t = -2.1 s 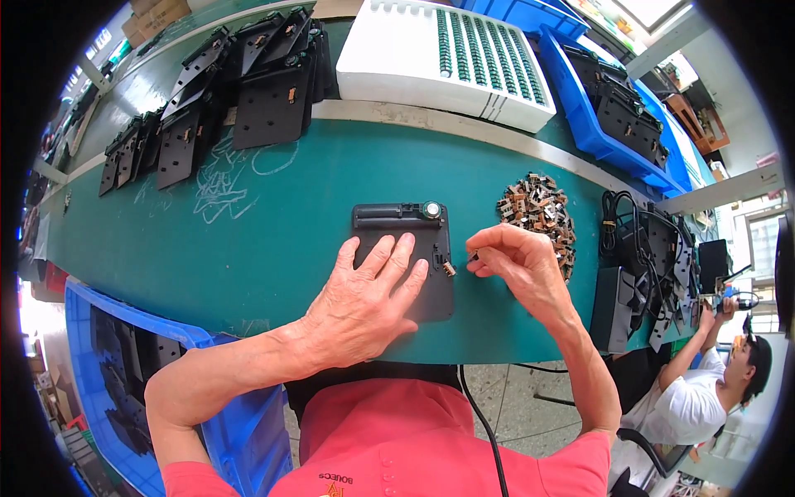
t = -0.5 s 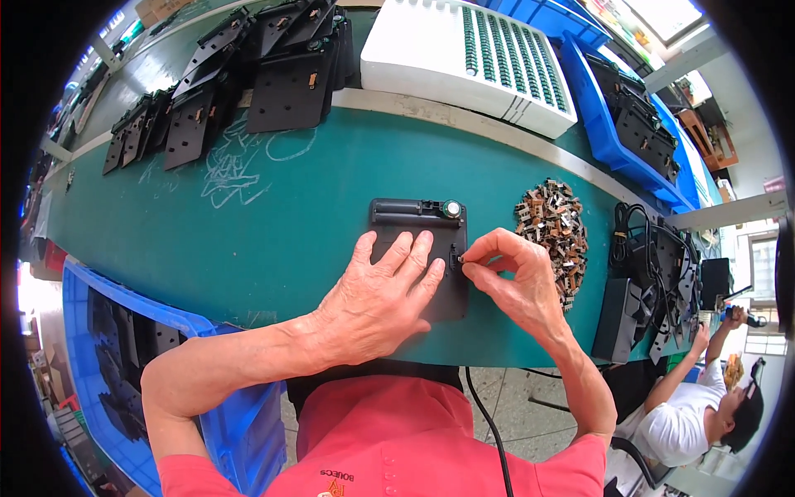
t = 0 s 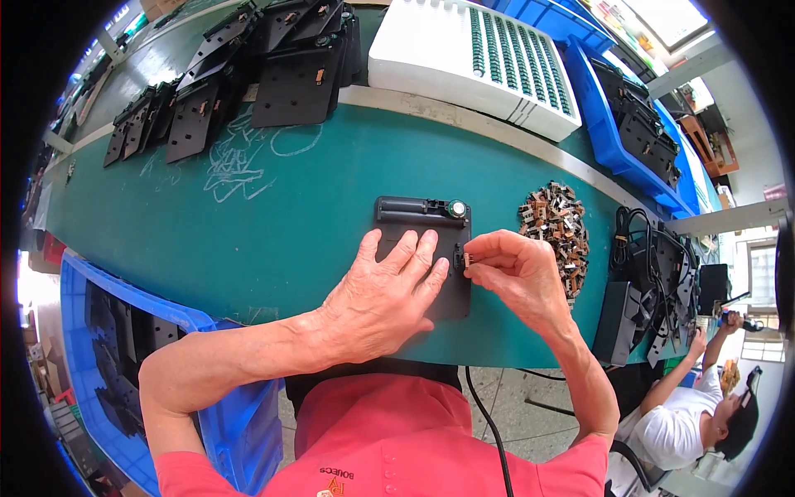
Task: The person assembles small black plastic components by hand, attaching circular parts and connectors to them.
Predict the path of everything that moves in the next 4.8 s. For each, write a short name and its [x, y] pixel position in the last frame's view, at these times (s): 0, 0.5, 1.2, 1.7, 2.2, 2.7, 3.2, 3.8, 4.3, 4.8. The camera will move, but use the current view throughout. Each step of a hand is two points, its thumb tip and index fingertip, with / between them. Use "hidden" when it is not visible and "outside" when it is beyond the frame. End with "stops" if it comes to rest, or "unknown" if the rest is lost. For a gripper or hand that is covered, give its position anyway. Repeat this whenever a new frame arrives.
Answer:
black plastic plate: hidden [425, 258] [428, 260] [424, 261] [425, 261] [427, 260] [428, 260] [421, 252] [466, 227] [687, 162]
small metal and brown switch: [467, 260] [462, 256] [461, 254] [459, 256] [462, 258] [463, 258] [462, 260] [458, 245] [510, 214] [706, 170]
right hand: [471, 270]/[467, 252] [466, 265]/[465, 250] [467, 267]/[467, 256] [463, 264]/[467, 252] [469, 267]/[467, 257] [475, 268]/[475, 260] [470, 270]/[469, 258] [473, 302]/[471, 278] [536, 274]/[518, 265] [710, 208]/[704, 205]

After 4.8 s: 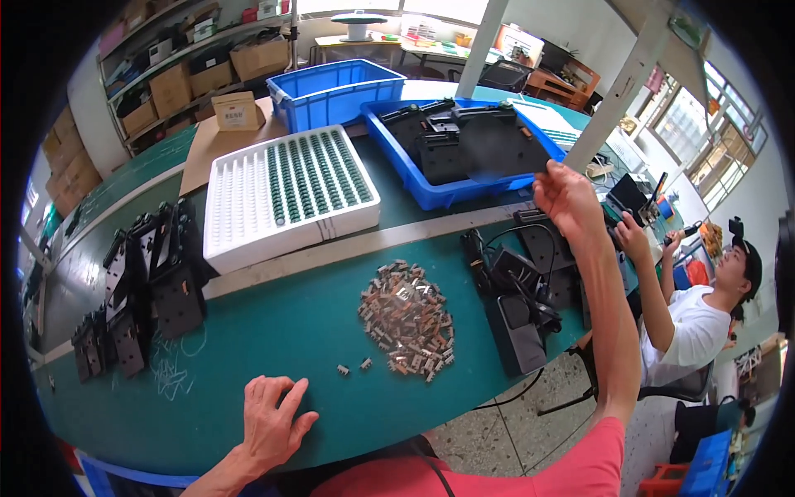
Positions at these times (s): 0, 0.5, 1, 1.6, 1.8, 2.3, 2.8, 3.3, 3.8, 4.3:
black plastic plate: [503, 143] [532, 146] [522, 156] [524, 152] [499, 153] hidden hidden hidden hidden hidden
black plastic plate: hidden hidden hidden hidden hidden hidden outside outside outside [272, 416]
left hand: [317, 419]/[303, 387] [315, 429]/[302, 397] [312, 437]/[297, 406] [316, 431]/[306, 396] [318, 426]/[309, 391] [249, 428]/[229, 394] outside outside unknown
right hand: [550, 163]/[544, 165] [552, 151]/[548, 152] [536, 153]/[535, 155] [544, 150]/[544, 150] [525, 133]/[517, 128] [343, 392]/[327, 382] [321, 390]/[312, 390] [323, 398]/[314, 399] [325, 404]/[314, 403] [308, 398]/[293, 368]

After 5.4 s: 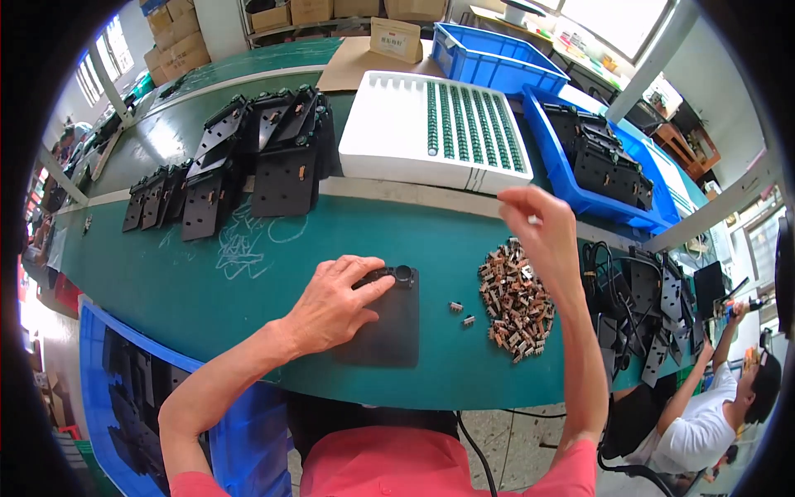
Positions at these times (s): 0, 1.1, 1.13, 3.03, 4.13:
small round green and silver part: [432, 152] [435, 152] [435, 152] [419, 269] [428, 268]
right hand: [504, 208]/[503, 195] [439, 150]/[442, 147] [440, 150]/[443, 147] [431, 267]/[430, 261] [427, 282]/[428, 268]

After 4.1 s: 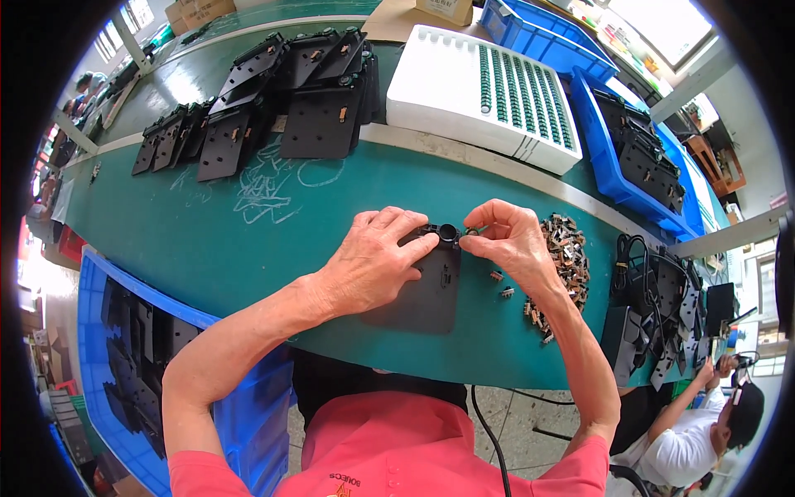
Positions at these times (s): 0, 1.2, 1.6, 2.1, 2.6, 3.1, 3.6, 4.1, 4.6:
small round green and silver part: [472, 231] [452, 230] stops
right hand: [465, 245]/[467, 231] [464, 238]/[444, 219] [464, 236]/[446, 218] [458, 238]/[452, 223] [457, 237]/[451, 223] [459, 234]/[448, 223] [458, 231]/[450, 222] [457, 233]/[452, 226] [486, 243]/[481, 226]

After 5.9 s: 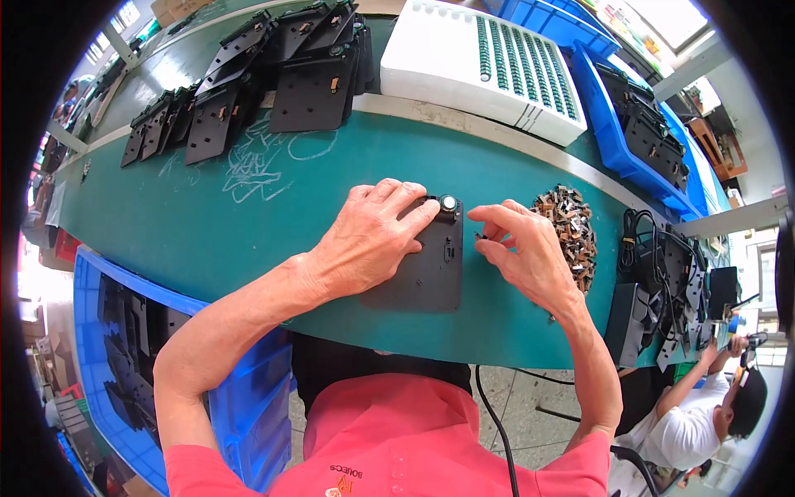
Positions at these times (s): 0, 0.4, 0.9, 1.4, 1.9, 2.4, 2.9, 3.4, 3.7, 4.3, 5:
small metal and brown switch: [479, 236] [470, 227] [473, 227] [461, 240] [463, 243] [464, 237] [453, 252] [452, 254] [454, 253] [452, 248] [433, 236]
small round green and silver part: [448, 203] [448, 203] [448, 203] [448, 203] [448, 203] [448, 203] [448, 203] [448, 203] [448, 203] [448, 203] [427, 181]
right hand: [483, 246]/[476, 222] [471, 237]/[462, 208] [474, 241]/[468, 214] [465, 248]/[457, 231] [464, 256]/[456, 233] [465, 249]/[459, 227] [457, 264]/[455, 244] [456, 265]/[454, 246] [458, 265]/[455, 243] [463, 266]/[462, 237] [452, 278]/[437, 268]

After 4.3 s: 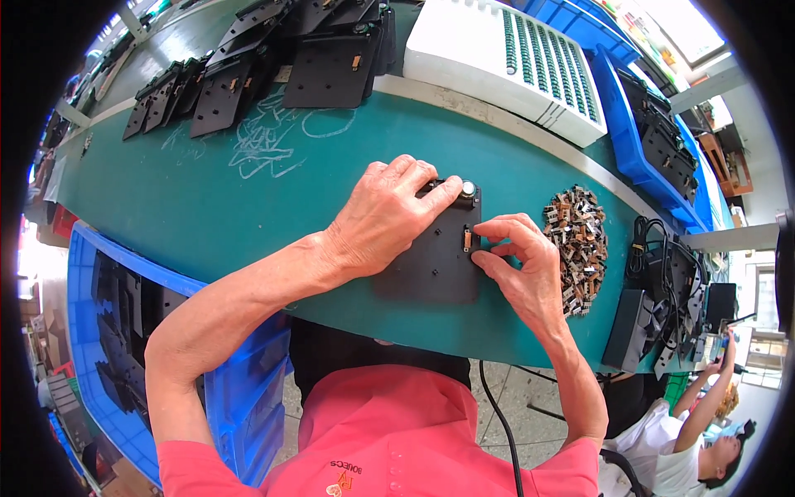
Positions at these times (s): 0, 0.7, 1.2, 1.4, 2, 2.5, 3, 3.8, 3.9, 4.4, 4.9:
black plastic plate: [429, 242] [420, 234] [592, 195] [689, 168] [701, 180] [688, 187] [687, 185] hidden hidden hidden hidden
small metal and brown switch: [467, 240] [452, 226] [624, 192] [710, 176] hidden hidden hidden hidden hidden hidden hidden
small round green and silver part: [468, 188] [449, 168] [624, 137] [713, 142] [719, 192] [706, 192] [699, 192] hidden hidden hidden hidden
left hand: [409, 208]/[452, 181] [389, 192]/[433, 155] [404, 208]/[420, 150] [408, 239]/[426, 188] [391, 252]/[406, 212] [390, 258]/[399, 220] [388, 256]/[404, 219] [414, 221]/[461, 159] [323, 170]/[345, 80] [127, 318]/[110, 309] [124, 305]/[115, 299]
right hand: [477, 259]/[478, 230] [469, 271]/[451, 259] [642, 240]/[627, 222] [717, 212]/[709, 199] [707, 197]/[708, 196] [694, 197]/[695, 195] [685, 195]/[686, 192] [585, 297]/[570, 267] [521, 312]/[499, 284] [412, 250]/[399, 245] unknown

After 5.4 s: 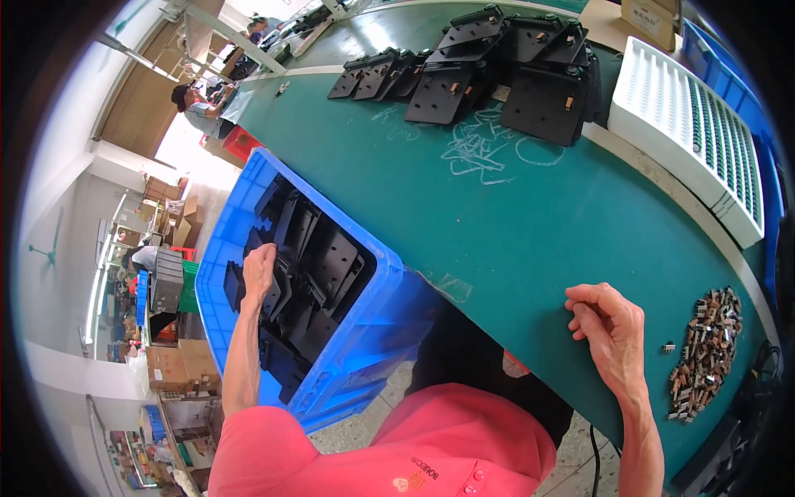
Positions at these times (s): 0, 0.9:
black plastic plate: [263, 248] [221, 187]
left hand: [274, 246]/[272, 245] [206, 203]/[216, 198]

